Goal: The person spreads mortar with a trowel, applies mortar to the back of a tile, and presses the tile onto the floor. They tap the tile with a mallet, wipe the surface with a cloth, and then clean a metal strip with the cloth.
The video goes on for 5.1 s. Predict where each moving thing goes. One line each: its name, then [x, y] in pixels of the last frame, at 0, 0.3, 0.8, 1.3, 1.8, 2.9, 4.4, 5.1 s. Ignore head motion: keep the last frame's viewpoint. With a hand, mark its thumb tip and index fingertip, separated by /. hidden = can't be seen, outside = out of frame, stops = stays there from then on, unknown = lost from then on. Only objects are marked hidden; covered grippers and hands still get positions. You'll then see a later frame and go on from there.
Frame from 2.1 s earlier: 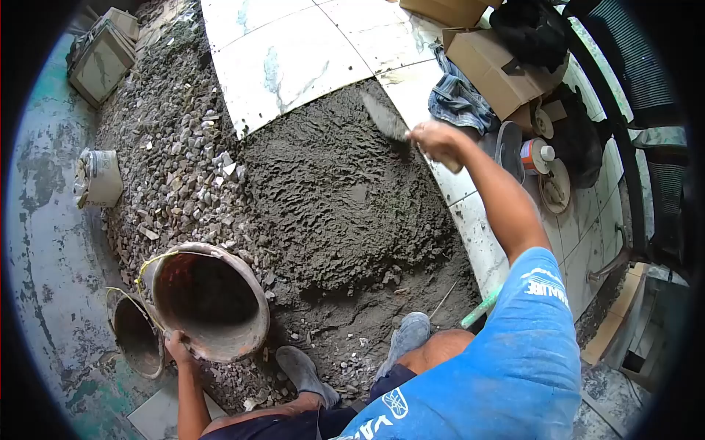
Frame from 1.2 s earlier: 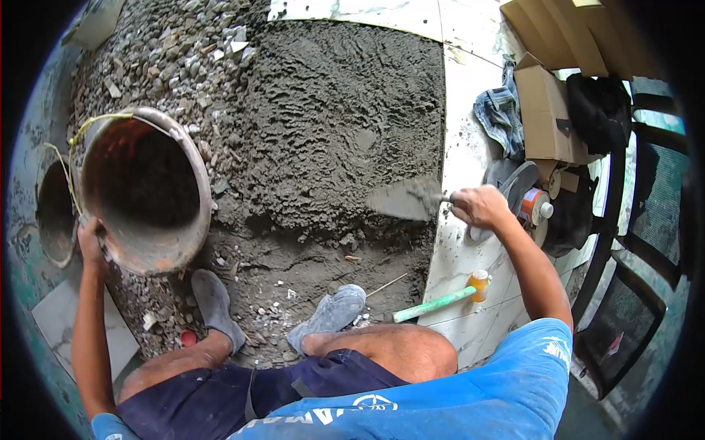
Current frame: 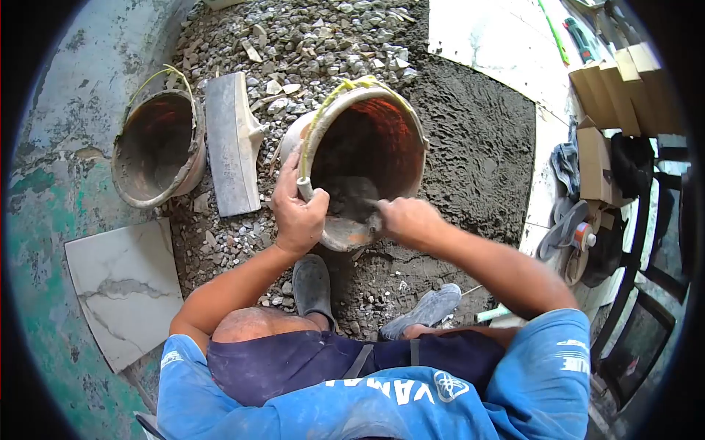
metal trowel with wooden handle: [352, 199] [349, 201] [519, 226] [512, 204] [514, 174] [442, 100] [491, 110] [505, 105]
large mortar bucket with yellow handle: [358, 163] [349, 158] [295, 115] [281, 118] [289, 122] [363, 125] [320, 125] [310, 127]
left hand: [316, 189]/[303, 149] [293, 173]/[291, 156] [229, 128]/[230, 127] [217, 131]/[225, 138] [236, 112]/[244, 116] [316, 146]/[300, 115] [262, 141]/[252, 121] [251, 144]/[241, 123]
right hand: [389, 218]/[393, 215] [386, 236]/[395, 228] [529, 263]/[535, 257] [533, 217]/[536, 207] [535, 185]/[539, 184] [489, 125]/[486, 121] [499, 135]/[502, 142] [510, 130]/[507, 136]

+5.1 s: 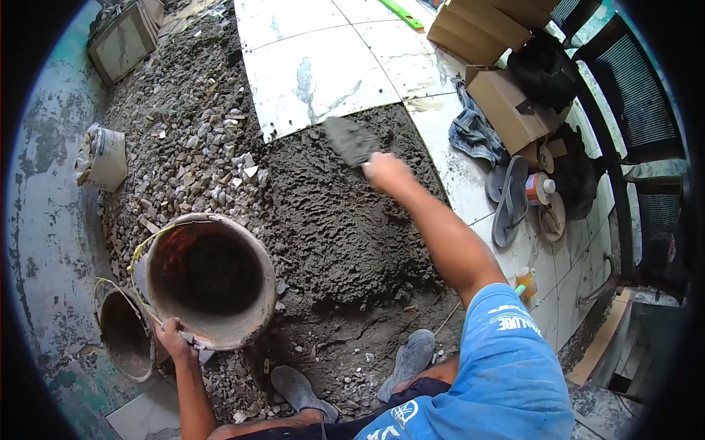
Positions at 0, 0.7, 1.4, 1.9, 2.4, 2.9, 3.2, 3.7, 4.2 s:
metal trowel with wooden handle: [352, 144] [297, 170] [296, 172] [362, 139] [376, 155] [365, 189] [362, 283] [415, 239] [419, 220]
right hand: [371, 166]/[377, 170] [305, 187]/[312, 200] [299, 194]/[306, 209] [382, 152]/[395, 156] [392, 174]/[400, 186] [392, 199]/[402, 209] [395, 290]/[403, 283] [434, 268]/[443, 266] [439, 247]/[450, 244]

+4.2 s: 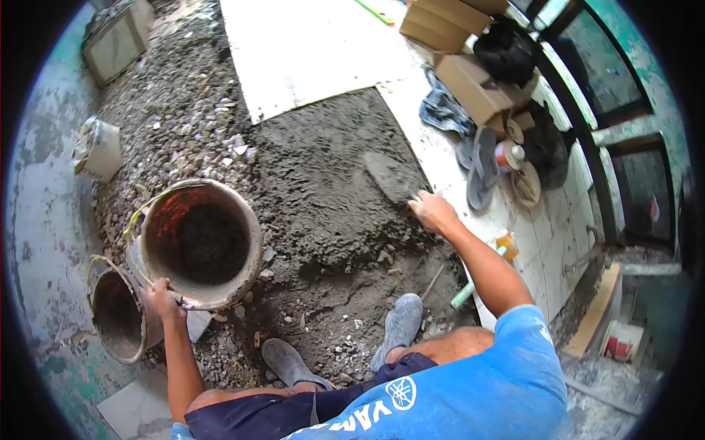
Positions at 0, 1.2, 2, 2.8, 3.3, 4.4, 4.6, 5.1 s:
metal trowel with wooden handle: [393, 180] [199, 201] [250, 234] [388, 192] [310, 175] [255, 152] [232, 141] [220, 130]
large mortar bucket with yellow handle: [199, 244] [200, 236] [200, 239] [150, 178] stops
white marble-pattern tile with brown ribbed back: [138, 409] [138, 409] [138, 409] [138, 409] [138, 409] outside outside hidden
left hand: [165, 280]/[156, 268] [162, 270]/[155, 257] [157, 269]/[152, 256] [132, 229]/[129, 228] [113, 386]/[107, 390] outside unknown
right hand: [414, 202]/[424, 202] [239, 217]/[239, 209] [292, 246]/[287, 235] [410, 245]/[413, 230] [356, 202]/[352, 188] [297, 203]/[296, 189] [268, 211]/[270, 198] [236, 228]/[235, 209]

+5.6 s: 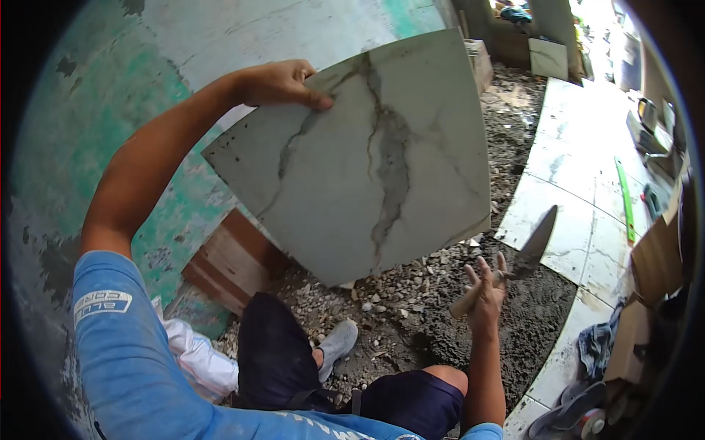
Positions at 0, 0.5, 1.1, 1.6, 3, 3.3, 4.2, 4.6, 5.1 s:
metal trowel with wooden handle: [532, 251] [518, 256] [513, 257] [487, 125] hidden hidden [503, 170] [503, 201] [488, 219]
white marble-pattern tile with brown ribbed back: [363, 159] [407, 188] [444, 182] [438, 236] hidden hidden [421, 209] [416, 201] [416, 201]
left hand: [330, 109]/[325, 106] [375, 124]/[375, 123] [410, 116]/[411, 112] [365, 227]/[370, 233] unknown
right hand: [487, 267]/[498, 254] [479, 272]/[480, 270] [473, 256]/[480, 265] [468, 158]/[483, 160] unknown

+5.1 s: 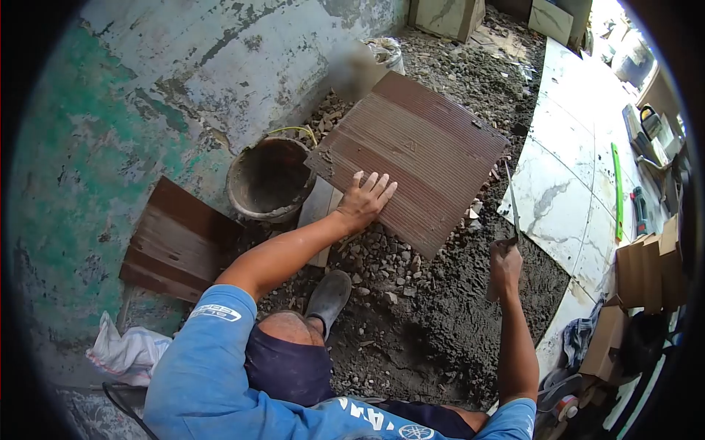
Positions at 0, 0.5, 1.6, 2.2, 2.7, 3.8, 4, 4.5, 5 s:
metal trowel with wooden handle: [513, 209] [517, 202] [276, 170] [275, 203] [265, 178] [243, 187] [253, 206] [288, 213] [284, 187]
smaller cement paste bucket with yellow handle: [271, 179] [271, 181] [275, 199] [280, 202] [278, 200] [279, 197] [281, 199] stops
left hand: [377, 205]/[394, 182] [253, 224]/[235, 213] [227, 188]/[228, 171] [234, 188]/[236, 169] [231, 183]/[237, 171] [233, 175]/[240, 168] [233, 177]/[239, 168] [236, 187]/[239, 171] [239, 189]/[240, 172]
right hand: [496, 244]/[501, 246] [496, 247]/[501, 246] [283, 184]/[289, 177] [277, 220]/[285, 219] [267, 196]/[278, 185] [248, 207]/[253, 209] [260, 222]/[267, 223] [299, 225]/[301, 228] [288, 200]/[295, 205]

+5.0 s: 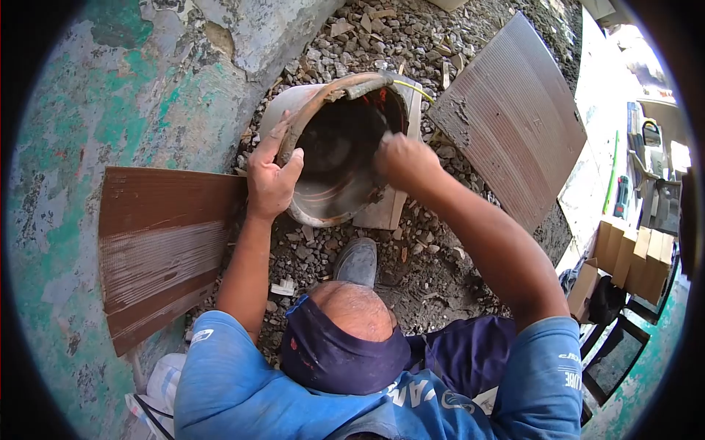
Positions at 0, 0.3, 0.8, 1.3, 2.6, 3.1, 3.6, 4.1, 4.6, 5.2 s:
metal trowel with wooden handle: [363, 134] [361, 126] [334, 173] [340, 147] [315, 127] [343, 116] [335, 162] [364, 131] [344, 140] [301, 184]
smaller cement paste bucket with yellow handle: [336, 148] [338, 150] [337, 153] [320, 148] [326, 143] [321, 145] [325, 144] [326, 160] [313, 152] [278, 177]
left hand: [297, 151]/[293, 116] [297, 154]/[293, 116] [289, 163]/[284, 125] [261, 162]/[256, 135] [270, 151]/[268, 121] [266, 155]/[263, 125] [269, 156]/[266, 125] [273, 174]/[271, 135] [252, 167]/[250, 111] [219, 203]/[203, 146]
right hand: [382, 162]/[387, 167] [375, 167]/[378, 165] [355, 200]/[360, 200] [362, 176]/[368, 178] [338, 165]/[346, 157] [364, 158]/[369, 155] [359, 194]/[366, 187] [375, 167]/[380, 164] [378, 181]/[375, 175] [326, 200]/[344, 190]

